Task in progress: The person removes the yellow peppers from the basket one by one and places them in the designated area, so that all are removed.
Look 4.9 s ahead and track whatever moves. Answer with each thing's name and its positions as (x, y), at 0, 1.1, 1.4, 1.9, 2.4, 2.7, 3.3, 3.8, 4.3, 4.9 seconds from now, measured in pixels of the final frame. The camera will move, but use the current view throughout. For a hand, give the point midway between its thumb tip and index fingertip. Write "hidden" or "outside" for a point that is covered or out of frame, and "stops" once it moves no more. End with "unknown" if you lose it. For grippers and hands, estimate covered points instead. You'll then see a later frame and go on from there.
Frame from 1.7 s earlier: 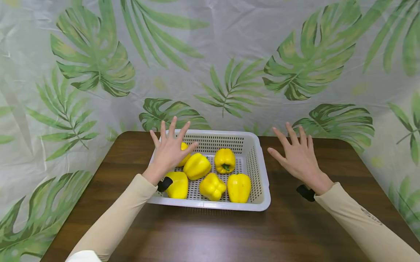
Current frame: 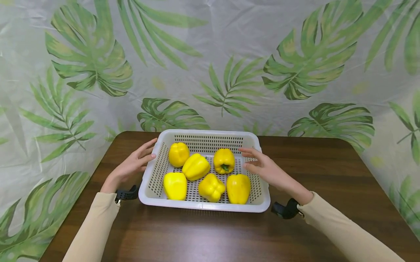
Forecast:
yellow bell pepper: (238, 188) (234, 189) (233, 189) (231, 188) (230, 182) (231, 178) (238, 170) (248, 162) (258, 155) (269, 151)
right hand: (244, 157) (234, 179) (232, 182) (232, 182) (231, 175) (234, 171) (243, 163) (252, 155) (262, 148) (276, 142)

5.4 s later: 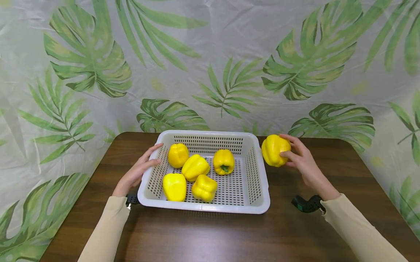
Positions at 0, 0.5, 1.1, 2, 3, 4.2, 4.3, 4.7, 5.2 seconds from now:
yellow bell pepper: (276, 151) (280, 153) (280, 159) (276, 162) stops
right hand: (282, 142) (287, 145) (285, 152) (282, 156) (286, 147) (239, 156) (235, 157) (222, 159) (210, 171)

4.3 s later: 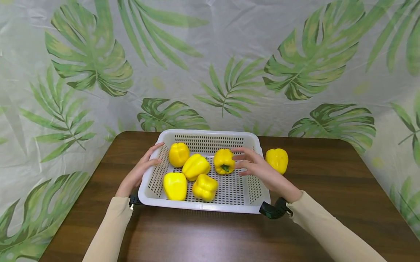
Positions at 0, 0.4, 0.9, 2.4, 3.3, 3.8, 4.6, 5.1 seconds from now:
yellow bell pepper: (205, 188) (205, 188) (205, 188) (214, 190) (225, 174) (235, 164) (251, 158) (266, 157)
right hand: (236, 156) (223, 159) (211, 171) (216, 183) (231, 165) (241, 157) (258, 151) (274, 149)

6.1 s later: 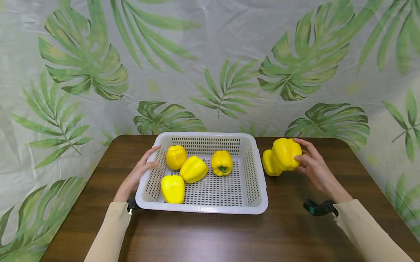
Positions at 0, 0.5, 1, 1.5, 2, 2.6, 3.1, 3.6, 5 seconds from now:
yellow bell pepper: (287, 154) (296, 154) (300, 159) (298, 164) stops
right hand: (296, 147) (304, 148) (308, 153) (304, 157) (304, 157) (313, 154) (312, 150) (293, 147) (236, 146)

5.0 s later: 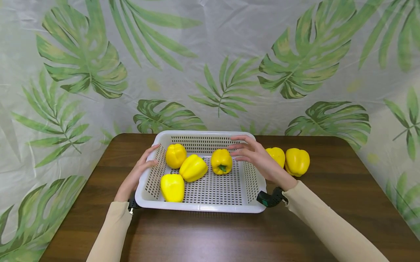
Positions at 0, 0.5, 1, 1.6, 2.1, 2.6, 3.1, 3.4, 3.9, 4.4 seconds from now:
yellow bell pepper: (193, 167) (193, 167) (193, 167) (193, 168) (193, 167) (193, 167) (195, 166) (197, 163) (202, 161) (212, 157)
right hand: (236, 144) (220, 151) (208, 159) (198, 164) (196, 164) (198, 162) (199, 158) (202, 155) (207, 152) (217, 148)

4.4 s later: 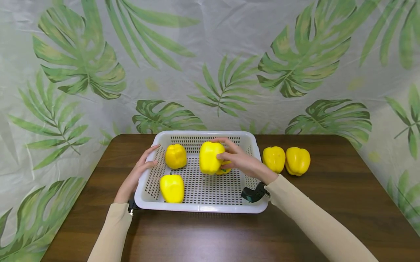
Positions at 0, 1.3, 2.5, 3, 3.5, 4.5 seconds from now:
yellow bell pepper: (212, 157) (242, 151) (275, 150) (289, 151) (302, 150) (325, 153)
right hand: (216, 148) (248, 141) (283, 137) (295, 139) (310, 139) (335, 142)

